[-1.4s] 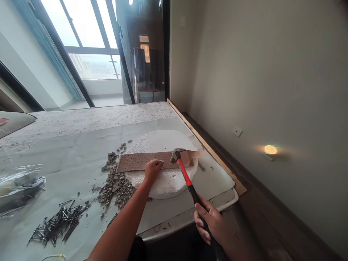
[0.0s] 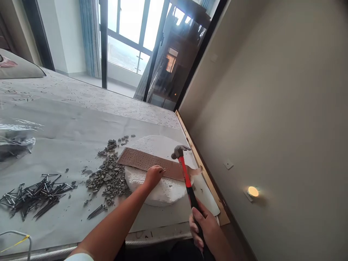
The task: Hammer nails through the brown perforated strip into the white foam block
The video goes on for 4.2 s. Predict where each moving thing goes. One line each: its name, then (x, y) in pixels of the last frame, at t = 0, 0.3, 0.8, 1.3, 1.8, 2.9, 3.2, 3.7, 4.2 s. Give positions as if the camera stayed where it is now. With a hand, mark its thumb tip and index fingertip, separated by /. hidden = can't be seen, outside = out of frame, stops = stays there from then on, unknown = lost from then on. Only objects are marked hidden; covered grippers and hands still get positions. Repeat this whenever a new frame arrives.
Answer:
claw hammer with red and black handle: (189, 189) (185, 192) (182, 194) (183, 197) (185, 193) (181, 192) (182, 191) (175, 198) (178, 199)
left hand: (164, 171)/(163, 176) (164, 171)/(163, 176) (165, 170)/(163, 175) (164, 171)/(163, 176) (165, 169)/(163, 175) (164, 170)/(163, 176) (164, 171)/(163, 175) (158, 167)/(161, 168) (154, 164)/(157, 163)
right hand: (189, 207)/(184, 197) (186, 209)/(181, 200) (185, 211)/(180, 200) (185, 211)/(180, 200) (187, 211)/(181, 197) (183, 209)/(179, 197) (183, 209)/(179, 197) (178, 212)/(175, 201) (180, 216)/(172, 206)

